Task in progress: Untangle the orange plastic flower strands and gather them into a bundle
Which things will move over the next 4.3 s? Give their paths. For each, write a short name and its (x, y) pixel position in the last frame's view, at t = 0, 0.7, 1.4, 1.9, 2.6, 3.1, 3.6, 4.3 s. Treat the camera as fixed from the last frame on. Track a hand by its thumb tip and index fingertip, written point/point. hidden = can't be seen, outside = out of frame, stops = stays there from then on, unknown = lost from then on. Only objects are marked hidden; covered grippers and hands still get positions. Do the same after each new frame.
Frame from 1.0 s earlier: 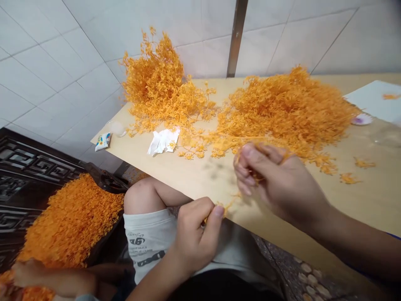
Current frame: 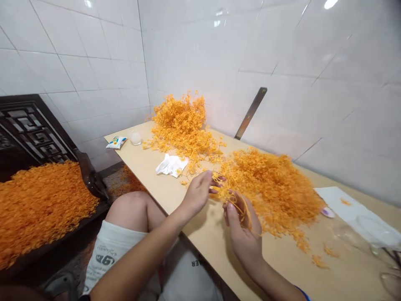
thin orange plastic branched stem: (233, 199) (208, 215) (195, 223) (205, 221) (236, 197) (174, 255) (166, 271) (211, 209)
left hand: (215, 169)/(222, 180) (198, 194)/(207, 209) (185, 184)/(189, 191) (166, 160)/(168, 169) (229, 168)/(240, 186) (163, 151)/(164, 155) (253, 185)/(249, 162) (211, 195)/(209, 195)
right hand: (228, 206)/(227, 189) (201, 221)/(195, 235) (198, 233)/(205, 246) (204, 222)/(208, 242) (228, 208)/(216, 217) (189, 270)/(198, 279) (189, 277)/(189, 286) (212, 206)/(207, 220)

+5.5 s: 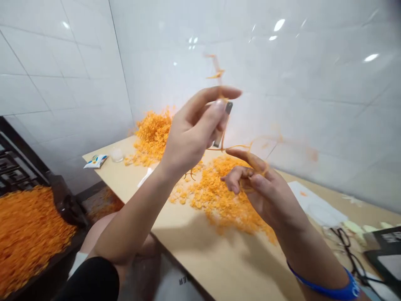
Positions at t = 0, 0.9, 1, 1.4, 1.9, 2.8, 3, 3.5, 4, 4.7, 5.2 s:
thin orange plastic branched stem: (224, 150) (271, 139) (278, 142) (269, 136) (256, 120) (256, 123) (248, 124) (253, 118) (254, 121) (254, 113) (309, 102)
left hand: (230, 102)/(233, 95) (264, 78)/(274, 101) (261, 79)/(268, 101) (248, 93)/(258, 88) (248, 104)/(252, 105) (249, 126)/(237, 140) (243, 118)/(236, 134) (244, 112)/(254, 100) (255, 117)/(262, 101) (195, 88)/(191, 90) (236, 81)/(253, 82)
right hand: (244, 173)/(226, 154) (326, 141)/(291, 145) (343, 123)/(314, 146) (329, 98)/(290, 99) (287, 108)/(244, 110) (254, 123)/(243, 130) (253, 124)/(241, 126) (262, 127)/(256, 120) (253, 126)/(247, 115) (339, 116)/(307, 121) outside/(361, 121)

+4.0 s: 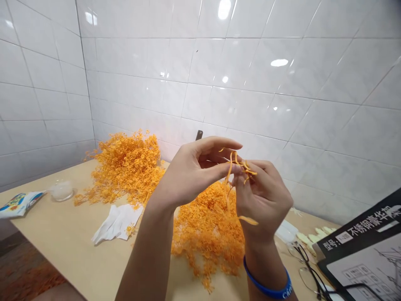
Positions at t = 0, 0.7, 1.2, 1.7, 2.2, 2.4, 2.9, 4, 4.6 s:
thin orange plastic branched stem: (238, 167) (240, 162) (285, 160) (213, 170) (180, 177) (179, 177) (221, 172) (229, 173) (233, 180)
left hand: (241, 166)/(243, 151) (177, 127)/(172, 127) (223, 134)/(234, 133) (198, 131)/(201, 139) (174, 131)/(173, 139) (175, 131)/(174, 140) (230, 145)/(225, 149) (234, 164)/(244, 156) (231, 158)/(237, 159)
right hand: (235, 170)/(230, 160) (313, 179)/(291, 181) (354, 178)/(322, 179) (240, 216)/(221, 218) (190, 241)/(176, 247) (191, 245)/(175, 253) (241, 163)/(235, 147) (238, 159)/(233, 158) (250, 159)/(245, 160)

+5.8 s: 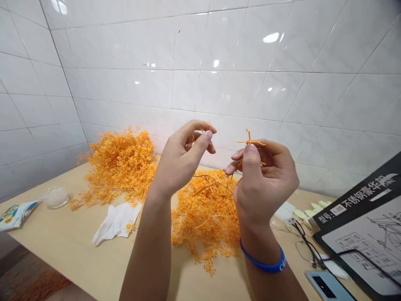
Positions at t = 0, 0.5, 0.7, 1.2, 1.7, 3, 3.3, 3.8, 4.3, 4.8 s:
thin orange plastic branched stem: (226, 171) (224, 171) (225, 171) (231, 170) (234, 170) (237, 169) (239, 171) (240, 171) (245, 166) (247, 161)
left hand: (212, 133)/(216, 135) (209, 134)/(219, 136) (207, 134)/(212, 147) (221, 145)/(240, 146) (222, 146)/(239, 124) (234, 141)/(231, 133) (234, 140)/(232, 130) (235, 142)/(245, 134) (246, 146)/(251, 145) (249, 149)/(256, 150)
right hand: (249, 146)/(251, 145) (243, 146)/(244, 145) (244, 145)/(244, 144) (249, 145)/(250, 143) (252, 144)/(253, 142) (257, 144)/(257, 141) (263, 148)/(266, 144) (270, 149)/(273, 146) (260, 149)/(261, 145) (257, 150)/(259, 146)

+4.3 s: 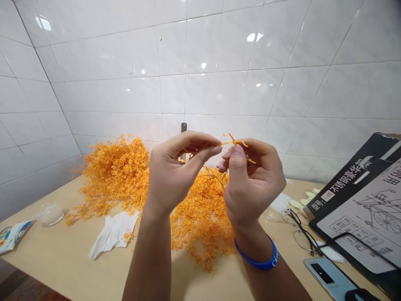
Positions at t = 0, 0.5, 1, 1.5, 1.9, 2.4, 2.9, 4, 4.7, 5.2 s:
thin orange plastic branched stem: (221, 166) (223, 161) (222, 162) (221, 161) (222, 160) (227, 156) (225, 155) (227, 154) (224, 153) (224, 153)
left hand: (219, 147)/(223, 146) (223, 149)/(228, 150) (222, 150)/(230, 150) (221, 150)/(230, 151) (220, 151)/(230, 153) (226, 152)/(232, 154) (225, 152)/(230, 154) (230, 151)/(230, 153) (226, 150)/(227, 152) (228, 149)/(228, 151)

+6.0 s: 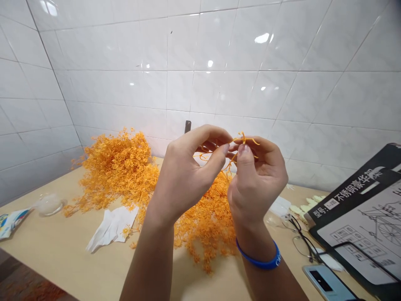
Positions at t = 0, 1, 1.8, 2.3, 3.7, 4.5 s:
thin orange plastic branched stem: (233, 153) (150, 188) hidden hidden hidden hidden
orange plastic flower strand with blossoms: hidden hidden hidden hidden (102, 105) outside
right hand: (243, 147)/(245, 141) (214, 169)/(219, 166) (92, 214)/(95, 212) (85, 163)/(94, 159) (203, 196)/(187, 194) unknown

